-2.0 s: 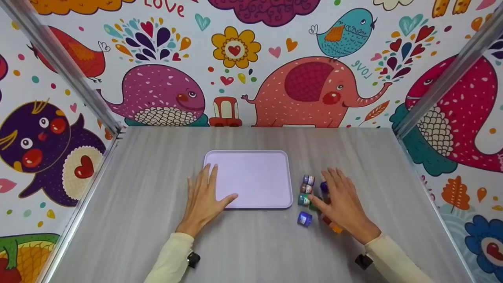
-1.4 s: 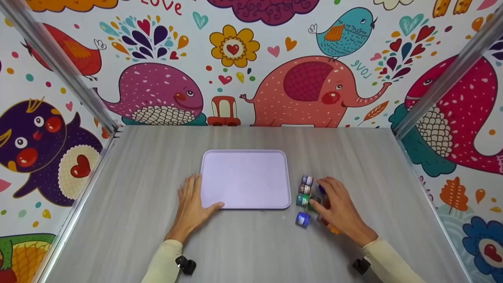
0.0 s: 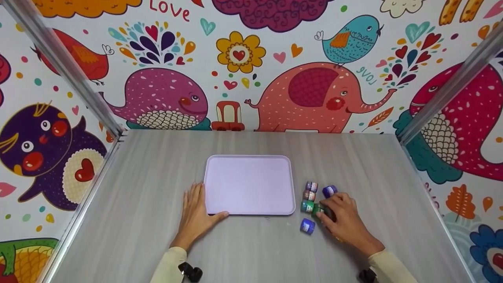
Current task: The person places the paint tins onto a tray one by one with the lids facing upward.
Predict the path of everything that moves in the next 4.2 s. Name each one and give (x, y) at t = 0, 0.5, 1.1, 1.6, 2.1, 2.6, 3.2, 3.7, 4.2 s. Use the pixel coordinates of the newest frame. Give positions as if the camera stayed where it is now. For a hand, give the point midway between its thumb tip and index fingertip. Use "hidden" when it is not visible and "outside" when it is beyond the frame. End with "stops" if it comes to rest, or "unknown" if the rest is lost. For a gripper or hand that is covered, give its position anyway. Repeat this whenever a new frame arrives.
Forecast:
dark green paint tin: (317, 210) (319, 212) (319, 210) (312, 202) (296, 198) (278, 197) (252, 199) (233, 200) (224, 201)
right hand: (318, 212) (318, 216) (318, 213) (311, 207) (293, 203) (276, 203) (250, 204) (231, 205) (221, 206)

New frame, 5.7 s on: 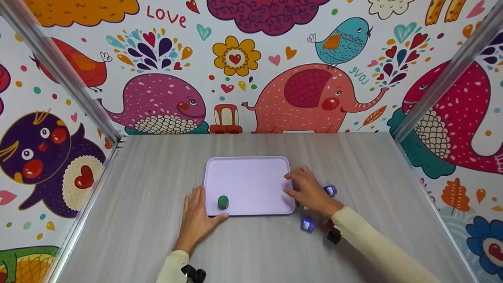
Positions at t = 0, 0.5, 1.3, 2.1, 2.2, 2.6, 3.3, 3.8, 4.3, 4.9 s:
purple paint tin: (310, 185) (310, 185) (309, 184) (306, 180) (306, 179) (298, 180) (270, 190) (253, 196) (246, 200) (246, 201)
right hand: (283, 188) (299, 186) (308, 188) (303, 185) (302, 184) (295, 186) (268, 197) (251, 202) (244, 205) (244, 206)

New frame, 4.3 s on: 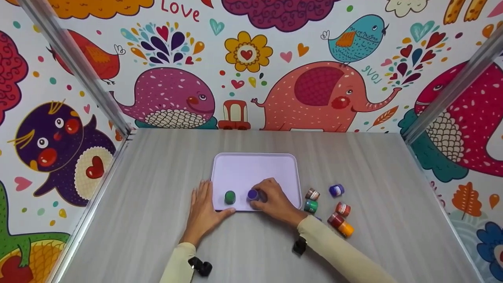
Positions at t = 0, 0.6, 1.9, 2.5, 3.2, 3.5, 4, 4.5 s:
right hand: (250, 201) (251, 202) (291, 195) (308, 196) stops

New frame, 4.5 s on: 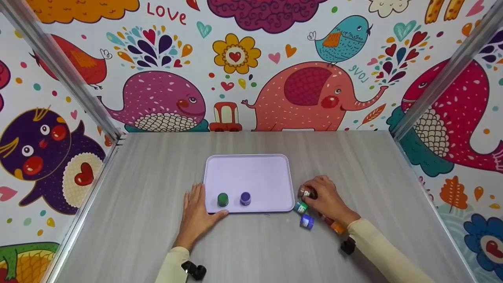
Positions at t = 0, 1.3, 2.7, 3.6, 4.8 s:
brown paint tin: (303, 193) (279, 193) (266, 198) stops
right hand: (302, 197) (276, 200) (264, 205) (291, 194) (327, 193)

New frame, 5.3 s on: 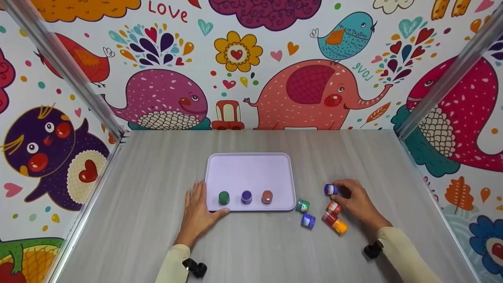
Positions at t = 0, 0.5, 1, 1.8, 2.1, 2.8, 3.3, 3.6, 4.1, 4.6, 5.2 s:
dark blue paint tin: (331, 189) (331, 189) (330, 188) (321, 181) (311, 179) (288, 176) (268, 178) (259, 180) (251, 182) stops
right hand: (332, 194) (331, 194) (331, 194) (320, 186) (309, 183) (285, 181) (265, 182) (256, 185) (248, 186) (258, 184) (281, 188)

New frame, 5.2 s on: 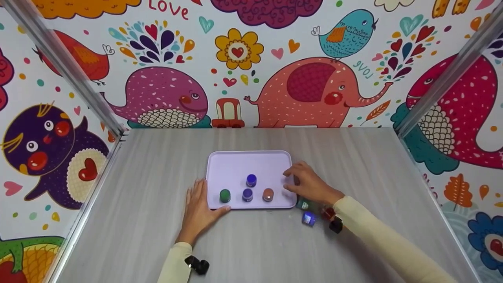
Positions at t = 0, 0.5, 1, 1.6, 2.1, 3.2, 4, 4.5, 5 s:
orange-red paint tin: (335, 205) (335, 205) (335, 205) (335, 205) (335, 203) (332, 196) (310, 187) (295, 185) (284, 181)
right hand: (282, 186) (299, 192) (315, 198) (331, 205) (335, 208) (332, 202) (309, 193) (293, 190) (282, 186)

